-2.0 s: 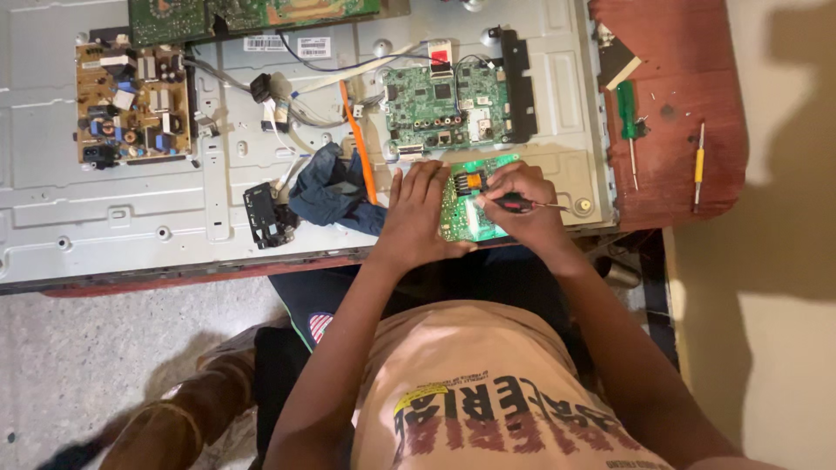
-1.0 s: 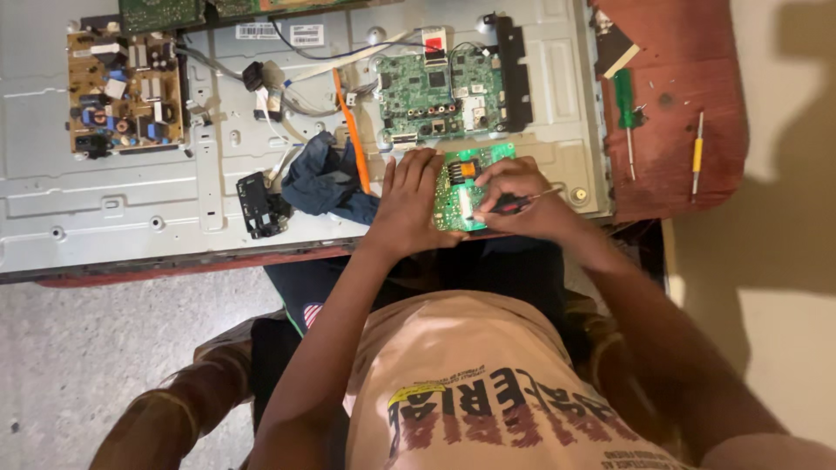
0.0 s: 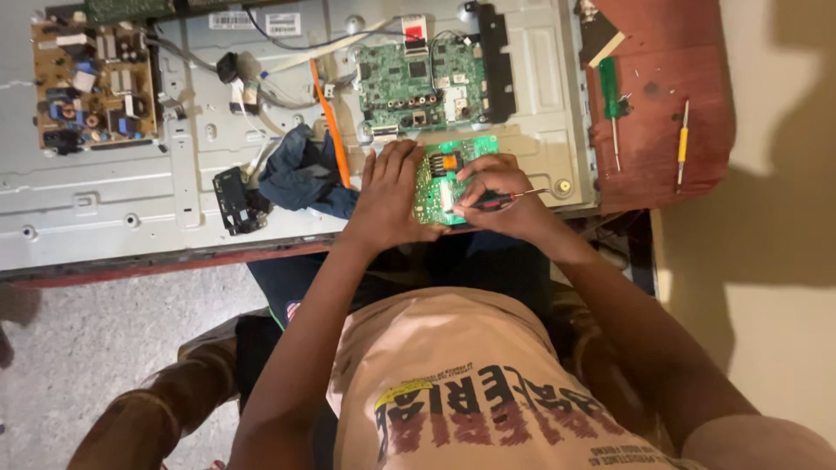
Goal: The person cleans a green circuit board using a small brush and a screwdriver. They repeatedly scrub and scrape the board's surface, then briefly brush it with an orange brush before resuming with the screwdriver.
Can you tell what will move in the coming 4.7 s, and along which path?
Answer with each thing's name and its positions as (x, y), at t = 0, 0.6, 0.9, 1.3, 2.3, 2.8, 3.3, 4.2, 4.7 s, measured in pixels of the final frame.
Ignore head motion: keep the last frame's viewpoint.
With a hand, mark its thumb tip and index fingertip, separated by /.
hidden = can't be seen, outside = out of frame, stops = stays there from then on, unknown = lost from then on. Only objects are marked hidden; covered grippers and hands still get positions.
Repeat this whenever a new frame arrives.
red and black scraper tool with metal tips: (496, 200) (500, 201) (498, 196) (492, 202) (485, 227) (488, 215) (487, 211) (505, 258) (487, 222)
left hand: (440, 236)/(419, 148) (439, 235)/(417, 147) (439, 234)/(418, 146) (440, 236)/(419, 148) (445, 208)/(413, 155) (445, 207)/(415, 156) (445, 208)/(419, 159) (449, 229)/(447, 216) (436, 234)/(410, 158)
right hand: (457, 215)/(473, 205) (458, 218)/(471, 207) (457, 215)/(471, 207) (456, 205)/(469, 199) (464, 216)/(460, 204) (468, 203)/(461, 198) (469, 201)/(463, 197) (480, 256)/(480, 237) (463, 211)/(463, 198)

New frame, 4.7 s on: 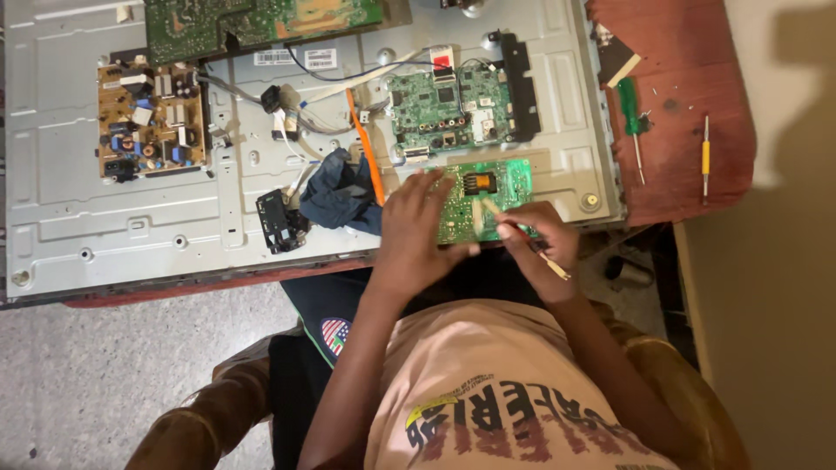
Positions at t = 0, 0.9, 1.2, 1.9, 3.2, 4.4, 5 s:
right hand: (500, 228)/(500, 215) (493, 220)/(499, 217) (493, 216)/(498, 214) (494, 224)/(501, 220) (499, 241)/(506, 236) stops

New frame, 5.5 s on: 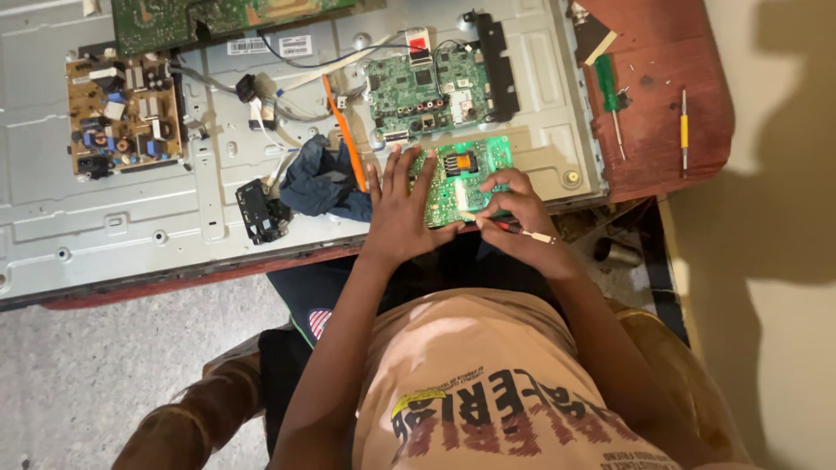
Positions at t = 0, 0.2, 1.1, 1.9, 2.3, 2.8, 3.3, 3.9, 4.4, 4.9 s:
red and black scraper tool with metal tips: (507, 227) (505, 229) (514, 227) (515, 243) (509, 252) (509, 247) (513, 234) (518, 240) (521, 245) (507, 239)
right hand: (480, 230)/(485, 222) (483, 226)/(489, 219) (485, 229)/(493, 223) (493, 235)/(500, 227) (488, 233)/(494, 228) (492, 230)/(502, 226) (499, 223)/(508, 217) (500, 226)/(511, 221) (501, 224)/(511, 219) (493, 224)/(503, 219)

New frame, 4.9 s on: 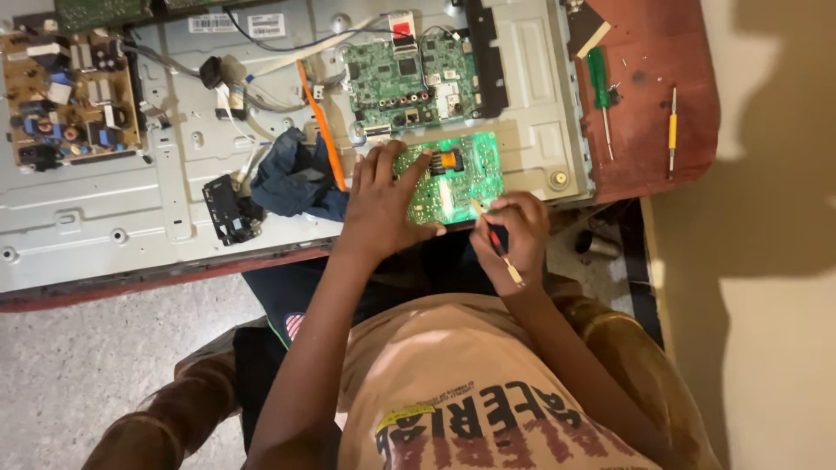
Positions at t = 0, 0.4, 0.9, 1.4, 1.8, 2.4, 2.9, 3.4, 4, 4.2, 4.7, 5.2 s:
red and black scraper tool with metal tips: (496, 242) (496, 244) (499, 246) (496, 245) (494, 237) (492, 238) (515, 233) (553, 227) (529, 233) (530, 235) (526, 250) (558, 192)
small bright green circuit board: (447, 180) (448, 180) (448, 179) (446, 179) (445, 178) (446, 179) (445, 175) (458, 177) (458, 174) stops
left hand: (437, 234)/(428, 153) (438, 235)/(427, 152) (439, 236)/(426, 151) (438, 235)/(426, 150) (437, 235)/(425, 150) (438, 234)/(426, 152) (445, 233)/(422, 147) (475, 225)/(458, 131) stops
right hand: (482, 225)/(493, 221) (479, 227)/(489, 222) (479, 225)/(490, 216) (477, 227)/(486, 220) (476, 226)/(485, 218) (478, 228)/(484, 220) (488, 221)/(501, 211) (519, 214)/(527, 206) (502, 217)/(511, 211) (507, 216)/(516, 212) (501, 234)/(509, 229) (521, 204)/(520, 198)

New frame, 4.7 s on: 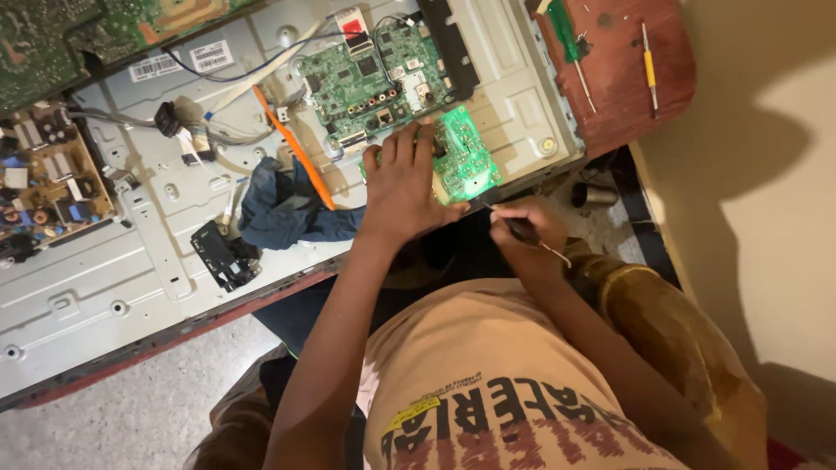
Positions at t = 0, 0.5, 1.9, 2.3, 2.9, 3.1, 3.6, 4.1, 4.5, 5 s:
red and black scraper tool with metal tips: (521, 228) (542, 163) (521, 172) (500, 185) (516, 191) (555, 189) (558, 179) (534, 193) (544, 183) (467, 209)
small bright green circuit board: (436, 161) (436, 161) (438, 159) (434, 159) (440, 163) (441, 164) (423, 176) stops
left hand: (461, 211)/(426, 120) (463, 213)/(428, 124) (468, 208)/(432, 119) (471, 207)/(431, 119) (472, 209)/(434, 124) (472, 210)/(432, 122) (478, 214)/(484, 190) (475, 228)/(483, 231) (458, 225)/(403, 151) (447, 226)/(391, 152)
right hand: (492, 218)/(500, 211) (507, 183)/(504, 176) (496, 178)/(495, 176) (494, 185)/(492, 184) (498, 196)/(502, 194) (519, 194)/(522, 187) (530, 188)/(529, 176) (514, 210)/(507, 202) (499, 186)/(502, 180) (450, 208)/(443, 191)

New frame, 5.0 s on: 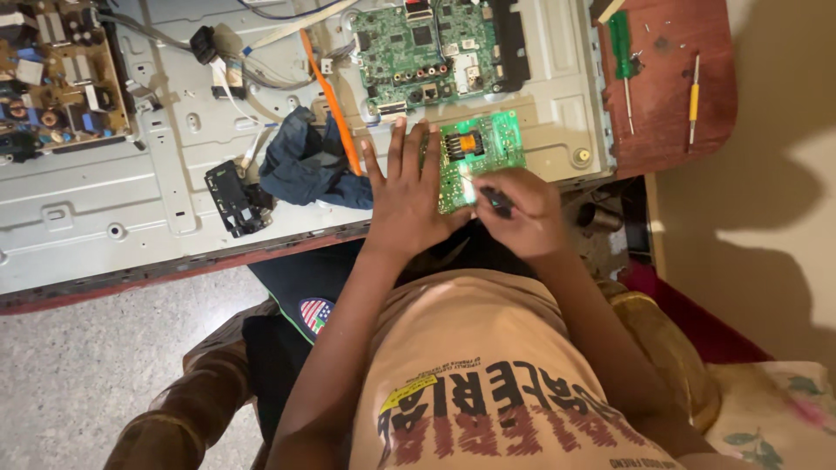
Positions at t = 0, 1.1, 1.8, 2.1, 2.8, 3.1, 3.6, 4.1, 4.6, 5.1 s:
red and black scraper tool with metal tips: (498, 201) (490, 228) (488, 209) (471, 192) (593, 235) (573, 244) (569, 264) (570, 218) (543, 222) (551, 206)
left hand: (469, 214)/(431, 128) (462, 214)/(436, 121) (455, 211)/(436, 120) (461, 204)/(433, 119) (502, 223)/(504, 170) (538, 252)/(549, 217) (491, 248)/(493, 251) (487, 221)/(461, 120) (476, 219)/(468, 129) (467, 217)/(466, 129)
right hand: (480, 196)/(479, 178) (472, 198)/(471, 187) (466, 197)/(466, 180) (457, 195)/(460, 182) (608, 216)/(583, 224) (587, 224)/(568, 240) (572, 250)/(556, 275) (535, 206)/(533, 195) (516, 214)/(523, 204) (517, 194)/(526, 194)

